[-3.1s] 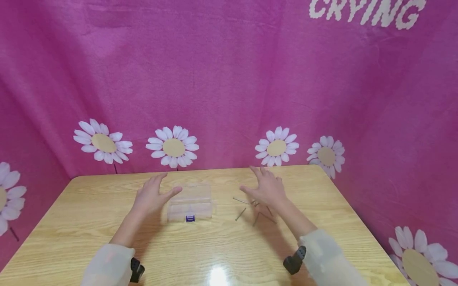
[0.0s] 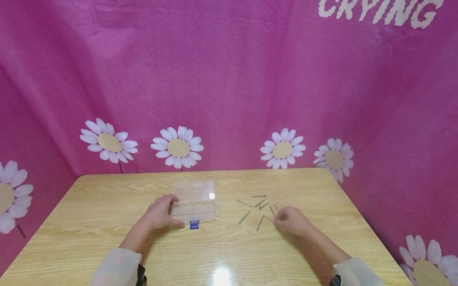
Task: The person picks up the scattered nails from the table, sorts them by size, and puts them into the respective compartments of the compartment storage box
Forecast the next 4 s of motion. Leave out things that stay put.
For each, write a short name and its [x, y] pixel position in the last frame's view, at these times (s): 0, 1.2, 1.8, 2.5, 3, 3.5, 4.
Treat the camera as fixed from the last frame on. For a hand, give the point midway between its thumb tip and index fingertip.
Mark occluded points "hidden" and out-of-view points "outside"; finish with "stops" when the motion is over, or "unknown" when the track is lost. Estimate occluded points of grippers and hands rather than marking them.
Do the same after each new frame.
long metal nail: [270, 220] [261, 215] [249, 211] [235, 211] [220, 209] [203, 209] [191, 210]
right hand: [276, 219] [267, 212] [256, 212] [243, 209] [229, 209] [213, 207] [202, 208]

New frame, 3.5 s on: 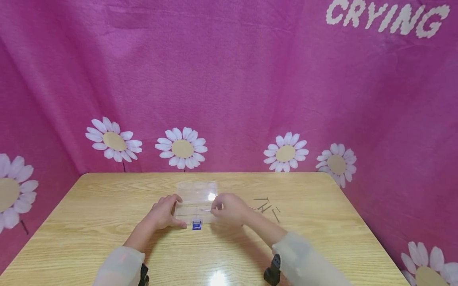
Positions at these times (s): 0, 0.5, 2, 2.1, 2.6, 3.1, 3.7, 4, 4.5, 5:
long metal nail: [206, 211] [195, 210] [182, 216] [182, 216] [182, 219] stops
right hand: [216, 208] [206, 209] [193, 213] [193, 213] [192, 213] [196, 209] [212, 208] [221, 207] [236, 206] [253, 208]

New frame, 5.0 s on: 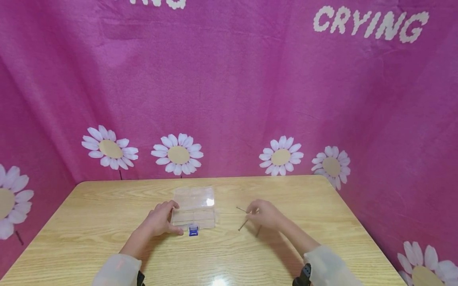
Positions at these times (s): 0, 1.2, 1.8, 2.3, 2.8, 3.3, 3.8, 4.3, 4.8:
long metal nail: [258, 231] [258, 231] [255, 228] [249, 227] [237, 224] [222, 220] [208, 219] [198, 220] [185, 221]
right hand: [249, 211] [264, 222] [263, 223] [258, 223] [247, 221] [233, 218] [219, 217] [209, 218] [199, 218]

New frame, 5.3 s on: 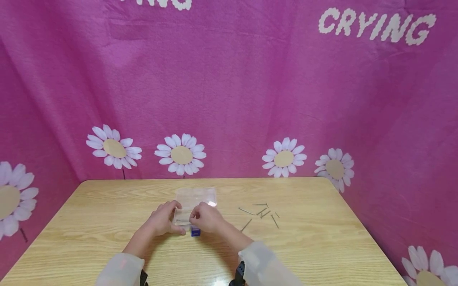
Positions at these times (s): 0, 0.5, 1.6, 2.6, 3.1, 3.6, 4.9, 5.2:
right hand: [196, 218] [194, 218] [199, 211] [237, 204] [250, 206] [255, 210] [250, 209] [246, 209]

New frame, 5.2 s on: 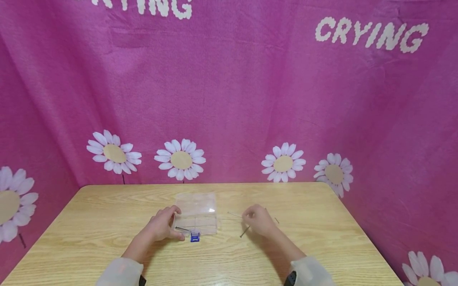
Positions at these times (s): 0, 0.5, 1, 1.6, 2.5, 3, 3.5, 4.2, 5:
long metal nail: [235, 214] [226, 216] [214, 217] [202, 218] [186, 223] [183, 225] stops
right hand: [245, 213] [237, 215] [226, 215] [214, 216] [199, 221] [196, 223] stops

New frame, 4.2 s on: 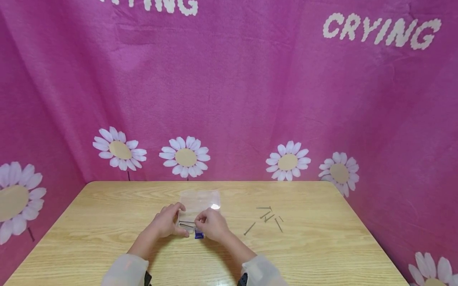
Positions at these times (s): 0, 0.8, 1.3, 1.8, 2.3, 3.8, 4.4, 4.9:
right hand: [201, 220] [198, 218] [207, 215] [225, 211] [242, 213] [256, 221] stops

